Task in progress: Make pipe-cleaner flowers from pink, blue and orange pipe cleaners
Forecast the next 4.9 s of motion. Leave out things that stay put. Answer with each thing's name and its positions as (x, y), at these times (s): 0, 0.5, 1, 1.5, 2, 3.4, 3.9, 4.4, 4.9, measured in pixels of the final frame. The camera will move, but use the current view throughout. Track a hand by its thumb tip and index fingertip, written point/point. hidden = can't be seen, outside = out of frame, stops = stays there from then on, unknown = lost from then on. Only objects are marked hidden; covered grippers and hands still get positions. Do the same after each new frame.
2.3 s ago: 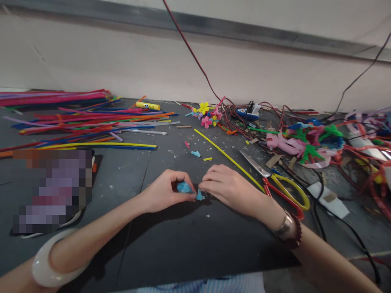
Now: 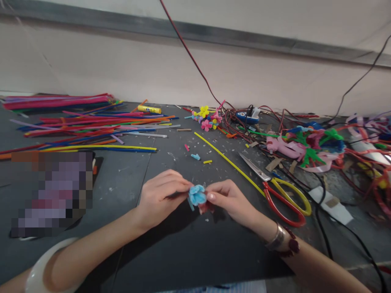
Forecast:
light blue pipe-cleaner flower: (197, 195) (201, 194) (204, 186) (205, 190) (207, 187) (201, 183) (205, 190) (204, 189) (201, 187)
left hand: (191, 193)/(193, 195) (194, 193)/(195, 196) (193, 190)/(198, 190) (195, 194)/(200, 195) (200, 196)/(202, 192) (199, 194)/(198, 190) (201, 198)/(202, 196) (200, 198)/(195, 198) (196, 193)/(193, 196)
right hand: (205, 194)/(204, 205) (203, 200)/(204, 207) (205, 193)/(208, 205) (209, 194)/(214, 202) (209, 186)/(213, 197) (208, 187)/(206, 193) (210, 184)/(212, 194) (210, 180)/(211, 195) (210, 187)/(208, 196)

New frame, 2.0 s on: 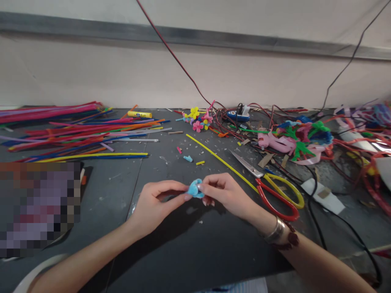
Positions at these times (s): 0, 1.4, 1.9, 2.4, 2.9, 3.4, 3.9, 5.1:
left hand: (190, 198)/(192, 194) (189, 197)/(188, 193) (191, 201)/(191, 198) (190, 200)/(185, 201) (186, 196)/(182, 200) (187, 196)/(188, 191) (188, 196)/(193, 194) (184, 197)/(195, 201)
right hand: (198, 187)/(203, 199) (196, 189)/(195, 195) (199, 186)/(201, 196) (198, 182)/(200, 196) (198, 189)/(197, 198) (200, 181)/(199, 192) (199, 188)/(198, 197) (198, 192)/(197, 203)

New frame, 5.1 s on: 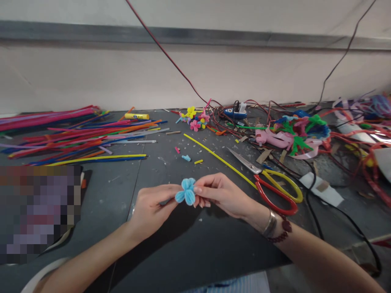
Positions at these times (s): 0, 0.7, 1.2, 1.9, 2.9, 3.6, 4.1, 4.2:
left hand: (182, 196)/(192, 199) (182, 193)/(188, 193) (185, 196)/(193, 196) (184, 196)/(187, 200) (186, 199)/(188, 203) (187, 197)/(184, 191) (187, 199)/(184, 197) (186, 199)/(185, 198)

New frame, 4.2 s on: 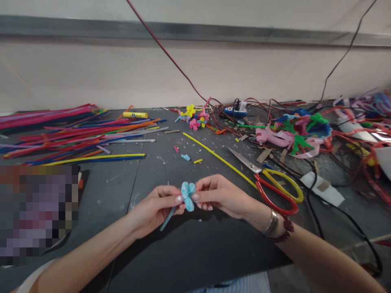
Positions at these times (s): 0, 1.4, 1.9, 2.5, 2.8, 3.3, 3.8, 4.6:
left hand: (185, 200)/(184, 199) (180, 194)/(187, 192) (180, 195)/(188, 189) (182, 196)/(192, 189) (182, 197)/(192, 192) (184, 197)/(190, 196) (185, 199)/(188, 199) (186, 201)/(187, 204)
right hand: (192, 198)/(195, 201) (193, 190)/(193, 197) (192, 191)/(192, 199) (193, 189)/(193, 198) (194, 192)/(193, 196) (195, 189)/(195, 190) (195, 194)/(194, 198) (195, 193)/(187, 182)

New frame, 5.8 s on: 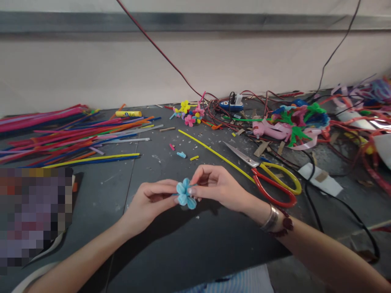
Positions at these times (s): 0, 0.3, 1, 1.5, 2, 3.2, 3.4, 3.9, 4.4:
light blue pipe-cleaner flower: (186, 194) (185, 194) (180, 195) (179, 193) (181, 185) (183, 193) (185, 187) (182, 190) (181, 192)
left hand: (182, 200)/(188, 194) (181, 200)/(185, 198) (179, 197)/(176, 193) (176, 197)/(174, 189) (172, 192)/(174, 182) (175, 188)/(178, 186) (174, 187)/(175, 195) (180, 195)/(179, 200) (180, 194)/(176, 203)
right hand: (189, 195)/(194, 188) (188, 199)/(196, 192) (189, 196)/(189, 199) (188, 195)/(190, 197) (187, 194)/(194, 192) (186, 194)/(180, 194) (190, 187)/(184, 188) (187, 193)/(187, 200) (186, 194)/(182, 202)

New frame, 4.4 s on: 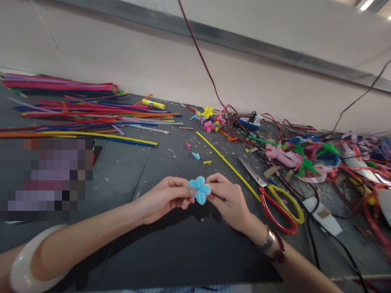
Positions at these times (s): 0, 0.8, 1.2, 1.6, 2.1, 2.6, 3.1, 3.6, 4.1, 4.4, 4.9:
light blue pipe-cleaner flower: (200, 190) (202, 195) (202, 182) (200, 182) (201, 182) (200, 178) (195, 174) (192, 174) (192, 178) stops
left hand: (198, 192)/(194, 198) (200, 197)/(198, 203) (197, 187)/(198, 190) (197, 185)/(196, 189) (197, 185)/(196, 190) (200, 186)/(203, 183) (196, 181)/(199, 178) (197, 184)/(198, 181) (198, 188)/(197, 194) stops
right hand: (204, 193)/(198, 200) (206, 195)/(199, 208) (206, 188)/(202, 186) (204, 189)/(201, 189) (204, 189)/(201, 195) (202, 182)/(192, 187) (199, 192)/(195, 193) (197, 192)/(194, 195) (196, 199)/(190, 205) (197, 202)/(194, 209) (199, 198)/(196, 206)

